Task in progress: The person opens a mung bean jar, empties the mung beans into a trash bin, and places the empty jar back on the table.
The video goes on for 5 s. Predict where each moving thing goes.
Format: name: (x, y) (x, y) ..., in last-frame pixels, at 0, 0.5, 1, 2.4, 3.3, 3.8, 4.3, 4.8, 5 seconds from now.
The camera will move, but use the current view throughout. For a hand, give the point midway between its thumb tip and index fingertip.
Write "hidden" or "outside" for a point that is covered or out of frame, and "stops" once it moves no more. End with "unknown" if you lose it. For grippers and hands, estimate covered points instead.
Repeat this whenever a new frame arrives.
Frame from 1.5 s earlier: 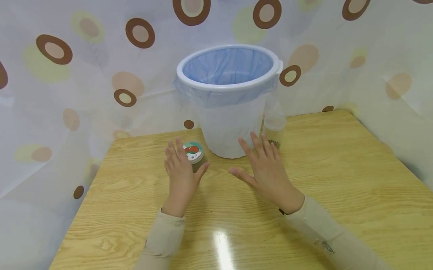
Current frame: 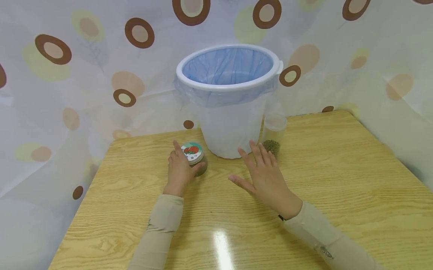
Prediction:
short clear mung bean jar: (196, 164) (195, 163) (196, 164) (197, 163) (210, 161) (213, 161) (222, 163) stops
round jar lid with persimmon sticker: (191, 152) (191, 152) (192, 152) (195, 152) (209, 149) (214, 147) (224, 150) (227, 152) (227, 152)
left hand: (195, 151) (196, 151) (196, 151) (202, 155) (216, 152) (222, 152) (229, 155) (232, 157) (232, 157)

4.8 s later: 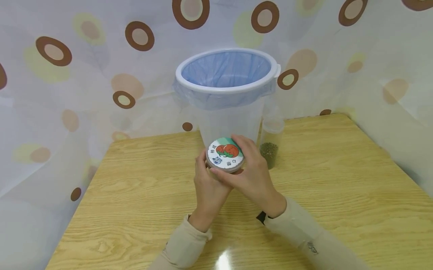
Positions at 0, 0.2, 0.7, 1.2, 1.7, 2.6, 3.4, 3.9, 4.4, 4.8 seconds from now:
short clear mung bean jar: (223, 165) (224, 165) (225, 166) (227, 168) (229, 171) (235, 176) (222, 168) (224, 169) (229, 171) (231, 173)
round jar lid with persimmon sticker: (225, 154) (225, 153) (227, 155) (229, 156) (231, 157) (236, 159) (225, 153) (227, 154) (230, 155) (232, 155)
left hand: (231, 159) (231, 159) (232, 160) (234, 162) (235, 165) (241, 165) (231, 160) (233, 160) (235, 162) (237, 161)
right hand: (226, 153) (226, 154) (227, 156) (229, 156) (232, 157) (241, 156) (230, 154) (233, 153) (239, 152) (241, 150)

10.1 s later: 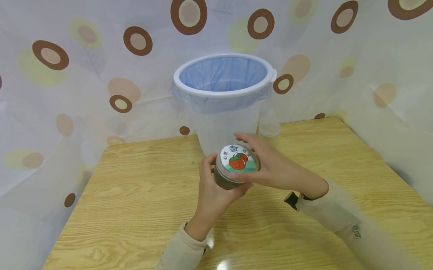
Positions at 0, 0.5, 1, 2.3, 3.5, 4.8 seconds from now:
short clear mung bean jar: (231, 174) (230, 174) (231, 175) (220, 167) (209, 162) (208, 162)
round jar lid with persimmon sticker: (238, 160) (237, 162) (238, 162) (243, 148) (238, 169) (226, 177)
left hand: (239, 168) (240, 169) (242, 170) (227, 165) (216, 161) (215, 161)
right hand: (238, 155) (230, 166) (235, 171) (240, 151) (236, 169) (224, 175)

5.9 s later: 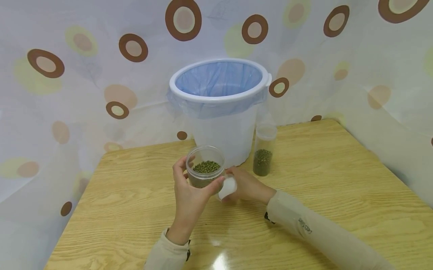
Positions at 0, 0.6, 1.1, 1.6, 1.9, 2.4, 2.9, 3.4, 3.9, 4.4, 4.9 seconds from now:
short clear mung bean jar: (206, 168) (207, 168) (208, 168) (207, 168) (207, 168) (203, 168) (189, 155) (175, 138) (174, 128) stops
round jar lid with persimmon sticker: (227, 187) (228, 193) (227, 196) (228, 197) stops
left hand: (212, 166) (213, 166) (213, 166) (213, 166) (214, 166) (210, 162) (196, 148) (184, 130) (182, 121) stops
right hand: (230, 184) (233, 190) (233, 193) (233, 194) (234, 194) (236, 195) (253, 144) (266, 90) (272, 63) (267, 68) (264, 71)

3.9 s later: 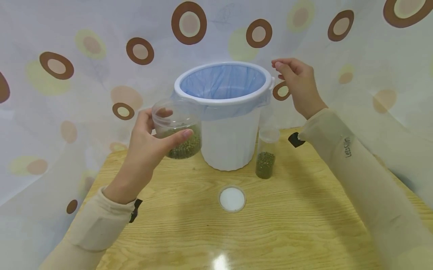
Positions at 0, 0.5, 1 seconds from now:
right hand: (276, 67) (271, 71) (268, 74)

